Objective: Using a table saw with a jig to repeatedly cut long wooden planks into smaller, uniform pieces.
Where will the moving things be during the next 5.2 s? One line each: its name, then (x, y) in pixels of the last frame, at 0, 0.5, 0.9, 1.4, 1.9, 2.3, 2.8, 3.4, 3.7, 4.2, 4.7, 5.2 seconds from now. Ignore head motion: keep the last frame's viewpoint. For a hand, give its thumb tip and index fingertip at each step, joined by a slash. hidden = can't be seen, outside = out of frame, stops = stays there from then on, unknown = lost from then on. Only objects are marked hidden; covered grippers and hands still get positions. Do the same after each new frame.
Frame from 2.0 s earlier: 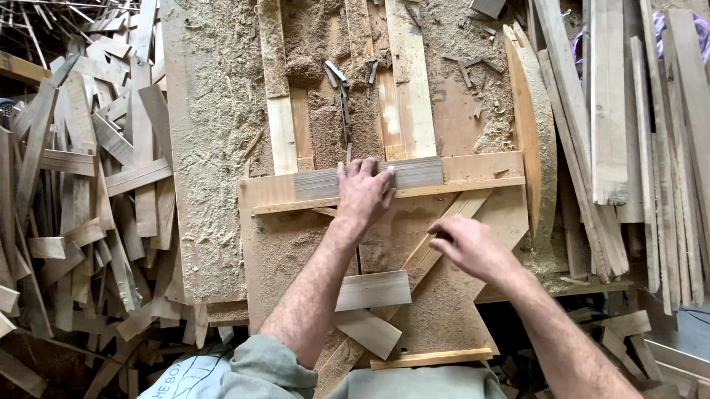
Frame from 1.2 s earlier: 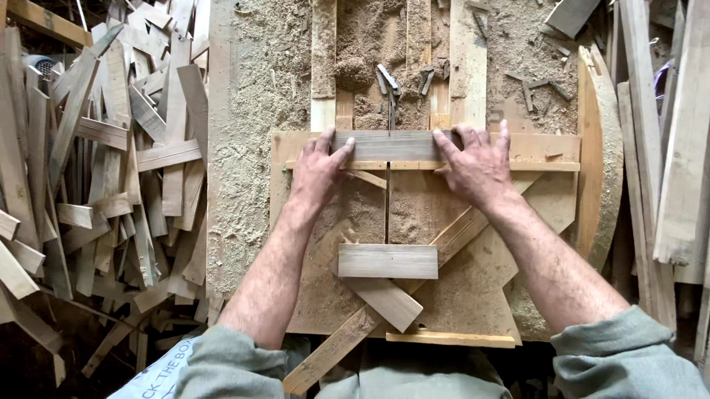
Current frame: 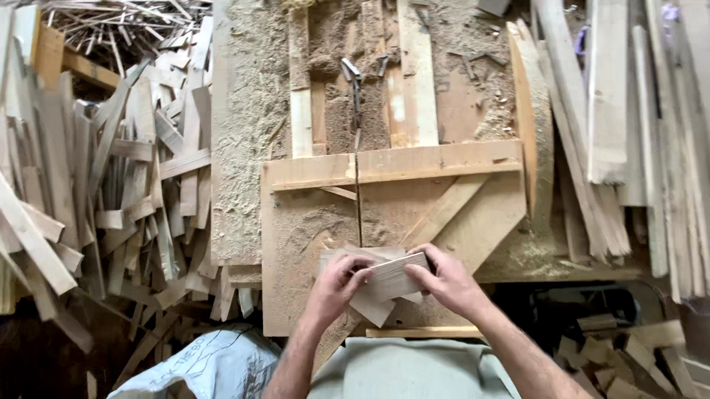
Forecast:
short grey-brown board: (397, 275) outside hidden hidden hidden hidden hidden hidden hidden hidden hidden hidden
pale cut wood block: (372, 255) (389, 272) (381, 284) outside hidden hidden hidden hidden hidden hidden hidden hidden
tan cut wood block: (374, 308) (374, 308) (377, 307) outside hidden hidden hidden hidden hidden hidden hidden hidden
cracked grey plank: (608, 94) (608, 94) (608, 94) (608, 94) (608, 94) (608, 94) (592, 66) (278, 196) (271, 225) (168, 169) (288, 254) (278, 228)
left hand: (371, 271)/(372, 262) (352, 287)/(367, 250) (357, 308)/(363, 266) outside (204, 385)/(213, 377) (327, 315)/(331, 297) (401, 298)/(404, 277) (239, 188)/(289, 166) (213, 215)/(258, 200) (156, 195)/(163, 157) (271, 234)/(280, 240) (279, 239)/(280, 195)
right hand: (405, 268)/(403, 256) outside outside/(540, 389) (461, 325)/(456, 314) (466, 327)/(461, 313) (627, 236)/(618, 226) (633, 148)/(622, 146) (474, 258)/(470, 247) (427, 234)/(423, 226) (335, 281)/(334, 271) (425, 166)/(427, 156) (412, 180)/(417, 174)

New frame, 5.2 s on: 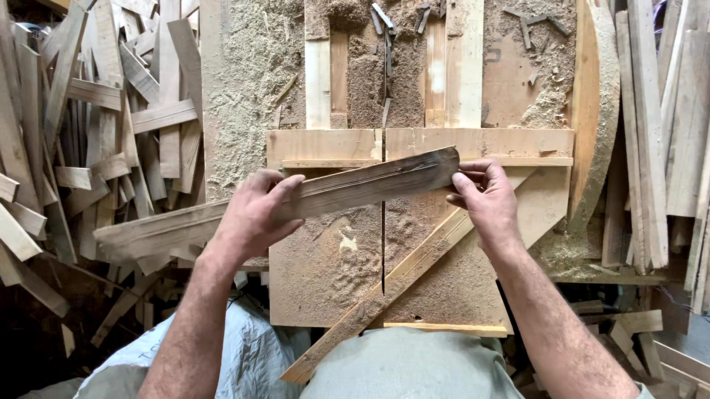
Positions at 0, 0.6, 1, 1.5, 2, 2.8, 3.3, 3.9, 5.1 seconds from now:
wooden crosscut sled jig: (413, 227) (413, 227) (411, 225) (408, 197) (412, 153) (406, 232) (406, 232) (408, 206) (412, 229)
cracked grey plank: (283, 203) (288, 140) (285, 142) (281, 118) (276, 72) (282, 147) (345, 148) (342, 123) (369, 145)
dark cracked offcut: hidden hidden hidden hidden (408, 63) outside hidden hidden hidden
left hand: (298, 228)/(302, 179) (294, 160)/(306, 128) (337, 175)/(347, 138) (335, 149)/(348, 110) (336, 106)/(349, 66) (370, 173)/(377, 141) (438, 167)/(441, 150) (329, 151)/(340, 116) (400, 171)/(405, 148)
right hand: (458, 174)/(463, 166) (430, 163)/(431, 149) (411, 169)/(419, 141) (416, 137)/(411, 106) (418, 84)/(412, 54) outside (489, 154)/(502, 122) (435, 143)/(429, 109) (419, 240)/(423, 233)

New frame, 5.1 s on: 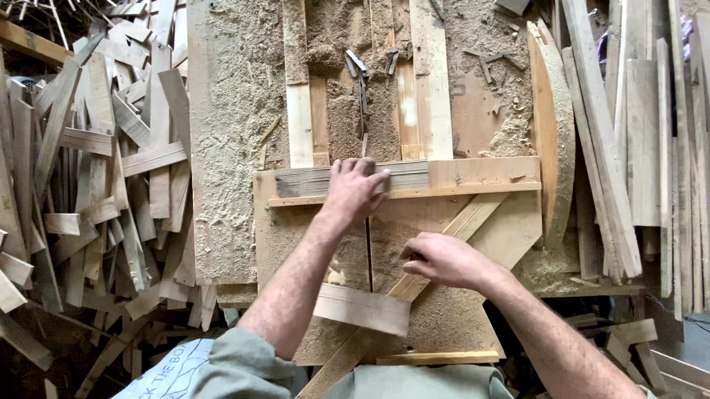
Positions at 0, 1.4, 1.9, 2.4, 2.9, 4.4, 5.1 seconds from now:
wooden crosscut sled jig: (397, 257) (394, 178) (392, 260) stops
cracked grey plank: (353, 178) (367, 99) (415, 177) (360, 302) (392, 389) hidden hidden
short grey end piece: hidden hidden (324, 165) (337, 315) (361, 386) hidden hidden
pale plank with knot: (602, 133) (602, 133) (602, 133) (602, 133) (602, 133) hidden (552, 145)
left hand: (383, 201)/(386, 179) (328, 138)/(332, 106) (307, 176)/(307, 170) (324, 321)/(328, 319) (366, 376)/(369, 369) outside (384, 338)/(386, 323)
right hand: (404, 267)/(408, 260) (418, 123)/(407, 89) (435, 191)/(435, 174) (361, 314)/(367, 288) (393, 393)/(397, 358) outside (602, 275)/(633, 262)

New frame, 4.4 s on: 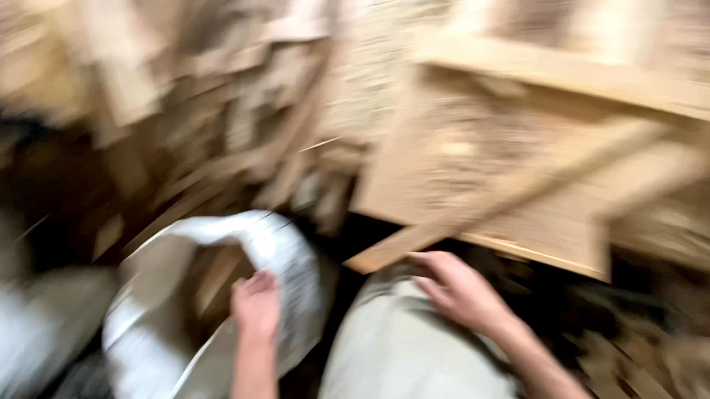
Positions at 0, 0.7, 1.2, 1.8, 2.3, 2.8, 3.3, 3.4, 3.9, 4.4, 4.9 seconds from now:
wooden crosscut sled jig: (521, 161) (521, 161) (521, 161) (521, 161) (521, 161) (521, 161) (521, 161) (521, 161) (526, 126) (545, 70) (529, 131)
pale plank with knot: hidden (675, 126) (662, 113) (610, 140) (340, 122) (331, 73) (332, 81) (332, 83) (332, 80) (345, 24) (328, 92)
left hand: (242, 280)/(259, 274) (498, 209)/(499, 202) (606, 191)/(607, 186) (635, 116)/(639, 64) (386, 102)/(397, 58) (354, 60)/(368, 23) (456, 95)/(483, 42) (460, 95)/(489, 56) (462, 87)/(493, 43) (480, 32)/outside (458, 97)/(489, 58)
right hand: (417, 281)/(410, 258) outside outside outside (590, 78)/(596, 77) (512, 81)/(515, 84) (511, 79)/(515, 81) (510, 82)/(514, 83) (567, 98)/(575, 85) (591, 36)/(602, 22) (533, 71)/(545, 66)

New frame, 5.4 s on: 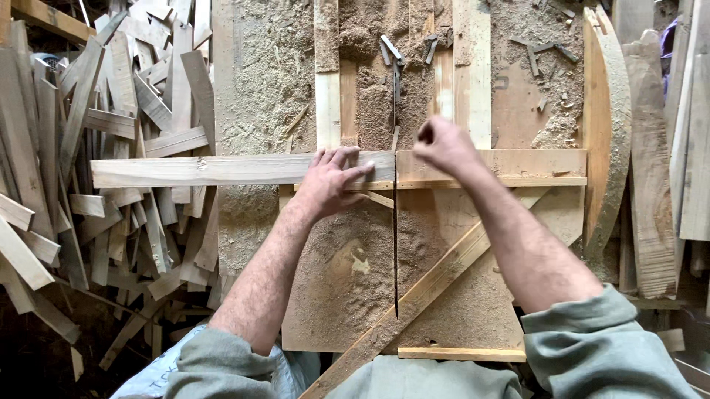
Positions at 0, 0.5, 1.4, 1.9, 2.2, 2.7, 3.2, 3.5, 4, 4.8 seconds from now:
wooden crosscut sled jig: (424, 246) (424, 246) (424, 223) (421, 171) (424, 239) (423, 255) (423, 255) (423, 235) (424, 174) (422, 260)
pale plank with knot: (244, 170) (313, 169) (322, 146) (317, 94) (281, 160) (349, 174) (363, 174) (365, 157) (361, 92) (388, 174)
pale cut wood block: hidden hidden hidden hidden (433, 154) (389, 287) stops
left hand: (361, 202)/(370, 170) (446, 194)/(452, 164) (344, 181)/(354, 142) (342, 125)/(350, 94) (340, 189)/(355, 153) (418, 194)/(425, 173) (430, 196)/(436, 174) (341, 190)/(349, 154) (342, 125)/(350, 96) (408, 197)/(414, 174)
right hand: (411, 152)/(421, 142) (628, 166)/(631, 155) (446, 164)/(440, 130) (451, 111)/(439, 79) (449, 151)/(452, 138) (449, 269)/(450, 257) (443, 186)/(435, 152) (445, 174)/(431, 143) (449, 111)/(435, 83) (438, 273)/(435, 262)

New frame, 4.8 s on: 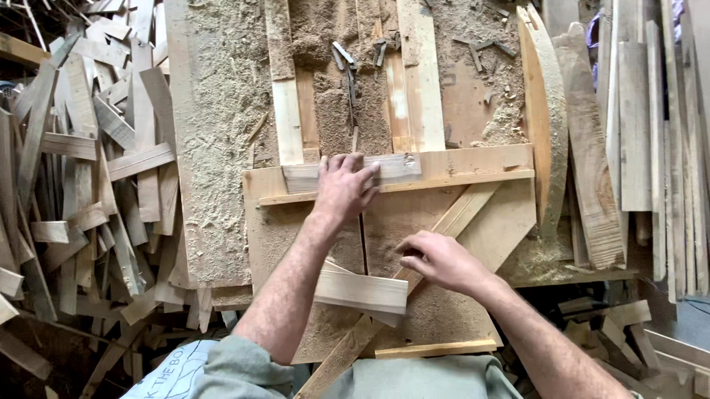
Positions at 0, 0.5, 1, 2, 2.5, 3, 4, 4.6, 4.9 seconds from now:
wooden crosscut sled jig: (388, 253) (388, 253) (389, 214) (376, 244) stops
pale plank with knot: (353, 172) (363, 170) (363, 135) (391, 181) (417, 274) (356, 269) hidden hidden hidden
pale cut wood block: (383, 316) (383, 316) (383, 316) (383, 316) (383, 316) (383, 316) outside hidden hidden
pale cut wood block: (361, 292) (361, 292) (361, 292) (361, 292) (361, 292) (346, 294) outside hidden hidden
short pale end piece: hidden hidden hidden (338, 168) (386, 92) hidden hidden hidden hidden
left hand: (374, 193)/(378, 170) (399, 186)/(402, 170) (322, 174)/(320, 141) (327, 180)/(321, 161) (340, 97)/(340, 89) (333, 305)/(324, 309) outside (316, 340)/(322, 324) (401, 320)/(402, 298)
right hand: (404, 263)/(402, 253) (407, 193)/(398, 153) (409, 151)/(394, 119) (422, 188)/(418, 177) (433, 271)/(427, 265) (368, 278)/(368, 262) outside (592, 316)/(589, 296) (568, 247)/(630, 219)

